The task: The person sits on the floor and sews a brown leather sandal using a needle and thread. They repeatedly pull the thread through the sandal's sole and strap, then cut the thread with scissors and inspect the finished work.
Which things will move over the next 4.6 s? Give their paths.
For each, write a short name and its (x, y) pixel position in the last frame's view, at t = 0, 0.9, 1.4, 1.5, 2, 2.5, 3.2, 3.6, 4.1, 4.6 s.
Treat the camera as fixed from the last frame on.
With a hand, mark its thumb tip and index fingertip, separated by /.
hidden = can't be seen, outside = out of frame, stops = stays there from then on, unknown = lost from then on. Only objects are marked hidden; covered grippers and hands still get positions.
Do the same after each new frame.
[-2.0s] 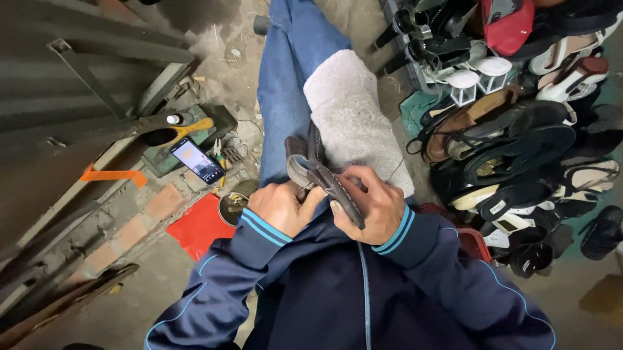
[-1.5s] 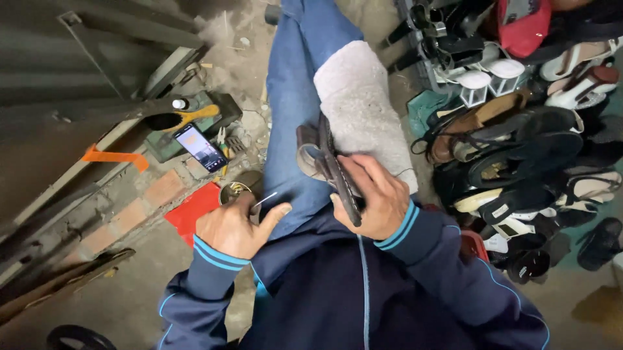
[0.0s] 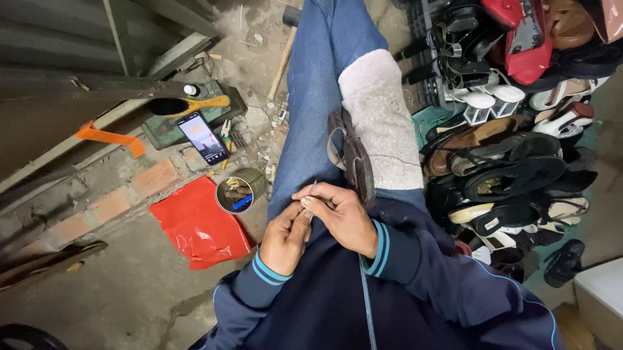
brown leather sandal: (351, 156) (351, 156) (351, 156) (369, 157) (374, 153) (382, 153) (383, 154) (385, 153) (380, 157) (380, 157)
sewing awl needle: (308, 197) (314, 203) (324, 194) (325, 191) (328, 176) (330, 169) (365, 171) (349, 177) (351, 166) (344, 163)
left hand: (306, 209)/(313, 226) (312, 215)/(319, 214) (318, 204)/(332, 210) (314, 202)/(329, 207) (340, 183)/(336, 163) (344, 172)/(346, 169) (364, 166)/(367, 166) (355, 173)/(359, 170) (358, 163)/(356, 162) (358, 156)/(353, 153)
right hand: (303, 198)/(294, 194) (316, 186)/(304, 191) (364, 199)/(396, 145) (396, 186)/(397, 141) (406, 175)/(389, 133) (433, 166)/(422, 191) (424, 166)/(417, 191) (429, 167)/(420, 195) (423, 175)/(406, 192) (417, 173)/(406, 194)

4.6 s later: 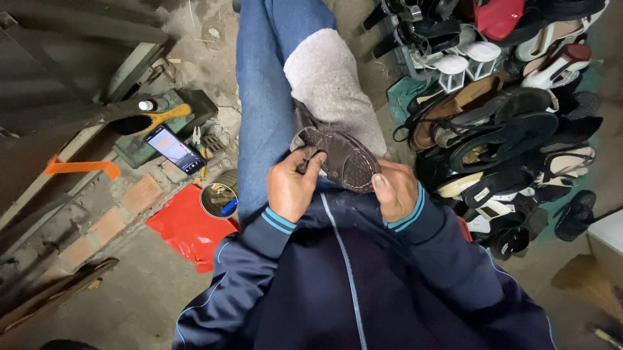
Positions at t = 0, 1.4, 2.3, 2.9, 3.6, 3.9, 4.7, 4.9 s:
brown leather sandal: (337, 154) (340, 173) (311, 148) (298, 158) (298, 158) (326, 153) (331, 151) (331, 150)
sewing awl needle: (306, 163) (307, 228) (292, 205) (278, 192) (275, 193) (297, 196) (293, 164) (295, 163)
left hand: (318, 154)/(314, 150) (316, 211)/(304, 237) (306, 186)/(291, 211) (283, 189)/(273, 213) (283, 181)/(286, 208) (307, 178)/(312, 188) (298, 154)/(300, 150) (300, 153)/(303, 145)
right hand: (371, 170)/(368, 190) (394, 187)/(360, 178) (328, 183)/(331, 158) (345, 183)/(334, 180) (286, 275)/(290, 177) (346, 192)/(349, 153) (361, 182)/(369, 216) (360, 182)/(364, 216)

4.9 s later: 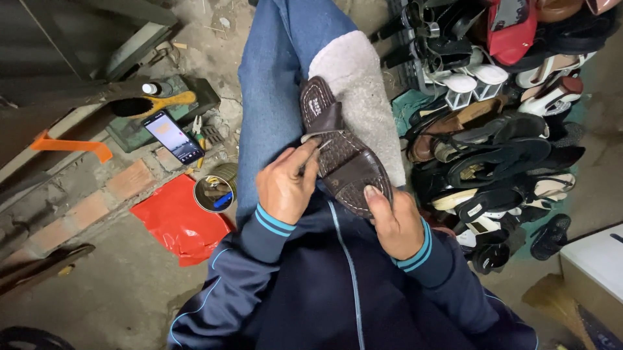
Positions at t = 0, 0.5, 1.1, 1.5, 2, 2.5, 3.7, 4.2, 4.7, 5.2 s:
brown leather sandal: (343, 152) (347, 151) (346, 163) (349, 161) (347, 158) (379, 173) (387, 158) (384, 147) (394, 148) (392, 150)
sewing awl needle: (308, 161) (318, 165) (315, 184) (322, 182) (328, 181) (288, 213) (252, 165) (366, 166) (389, 158) (389, 163)
left hand: (315, 152)/(318, 144) (328, 157)/(330, 158) (333, 183)/(339, 190) (340, 182)/(349, 184) (344, 180)/(350, 187) (313, 209)/(320, 200) (258, 175)/(258, 151) (344, 194)/(358, 166) (372, 184)/(386, 157) (366, 203)/(388, 166)
right hand: (372, 186)/(371, 220) (378, 181)/(392, 204) (465, 166)/(458, 175) (428, 207)/(397, 167) (371, 230)/(388, 206) (427, 211)/(423, 203) (420, 189)/(414, 188) (422, 176)/(416, 167) (439, 176)/(432, 168) (431, 182)/(424, 191)

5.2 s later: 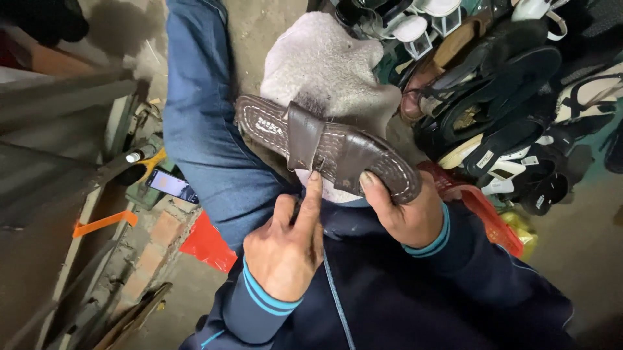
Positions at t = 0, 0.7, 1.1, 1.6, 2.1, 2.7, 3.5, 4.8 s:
brown leather sandal: (329, 149) (323, 213) (266, 196) (245, 161) (261, 161) (282, 157) (275, 164) (240, 192)
sewing awl needle: (318, 170) hidden hidden hidden hidden hidden hidden (223, 217)
left hand: (311, 216)/(314, 176) (289, 235)/(305, 206) (257, 223)/(272, 201) (256, 200)/(260, 211) (262, 202)/(269, 194) (263, 203)/(267, 209) (261, 198)/(259, 213) (238, 210)/(248, 207)
right hand: (365, 177)/(366, 186) (341, 226)/(353, 213) (302, 224)/(294, 197) (298, 205)/(284, 178) (323, 209)/(291, 175) (320, 200)/(298, 170) (307, 198)/(294, 174) (371, 101)/(385, 70)

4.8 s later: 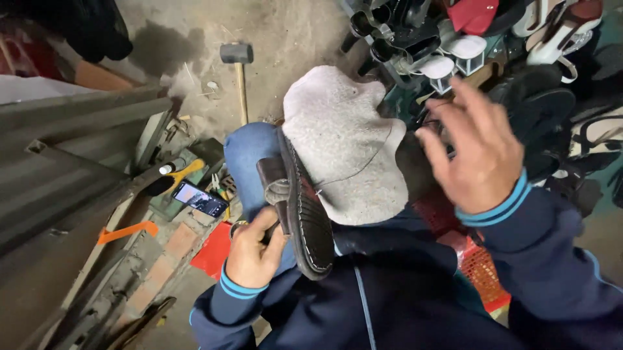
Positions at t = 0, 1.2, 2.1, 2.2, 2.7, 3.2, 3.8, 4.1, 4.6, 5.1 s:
brown leather sandal: (301, 206) (302, 206) (276, 216) (294, 206) (294, 206) (341, 176) (357, 160) (355, 161) (348, 174) (347, 173)
sewing awl needle: (270, 229) hidden (236, 255) (248, 250) (266, 237) (283, 222) (306, 204) (313, 198) (322, 203) (304, 228)
thin dark thread: (349, 176) (323, 194) (315, 207) hidden hidden hidden hidden hidden hidden hidden
left hand: (285, 223)/(291, 221) (295, 202)/(293, 215) (245, 252)/(235, 276) (269, 246)/(248, 262) (277, 227)/(280, 249) (320, 236)/(324, 230) (313, 200)/(307, 175) (319, 197)/(316, 182) (326, 195)/(327, 201) (321, 213)/(327, 214)
right hand: (420, 130)/(436, 104) (345, 202)/(320, 184) (339, 216)/(322, 203) (345, 221)/(328, 224) (291, 309)/(286, 233) (384, 211)/(375, 206) (415, 165)/(394, 164) (411, 170)/(395, 166) (396, 177)/(412, 216) (396, 181)/(411, 218)

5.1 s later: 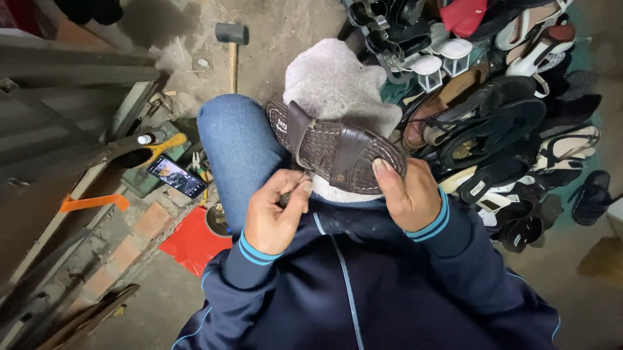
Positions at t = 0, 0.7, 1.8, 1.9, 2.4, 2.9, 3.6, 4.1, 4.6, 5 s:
brown leather sandal: (335, 147) (334, 150) (333, 155) stops
sewing awl needle: (287, 197) (293, 200) (323, 211) (322, 212) (317, 195) (319, 195) (321, 195) (323, 201) (324, 214) (300, 215)
left hand: (306, 184)/(312, 185) (313, 185)/(302, 184) (315, 192)/(314, 177) (314, 192)/(312, 174) (323, 193)/(314, 193) (316, 174)/(312, 191) (305, 189)/(312, 169) (317, 200)/(317, 192) (316, 209)/(289, 165) (310, 200)/(328, 184)
right hand: (382, 152)/(393, 193) (380, 155)/(392, 197) (372, 170)/(387, 201) (371, 171)/(386, 203) (372, 170)/(390, 206) (360, 180)/(380, 205) (362, 182)/(377, 205) (365, 179)/(378, 206) (364, 180)/(379, 208) (370, 177)/(385, 210)

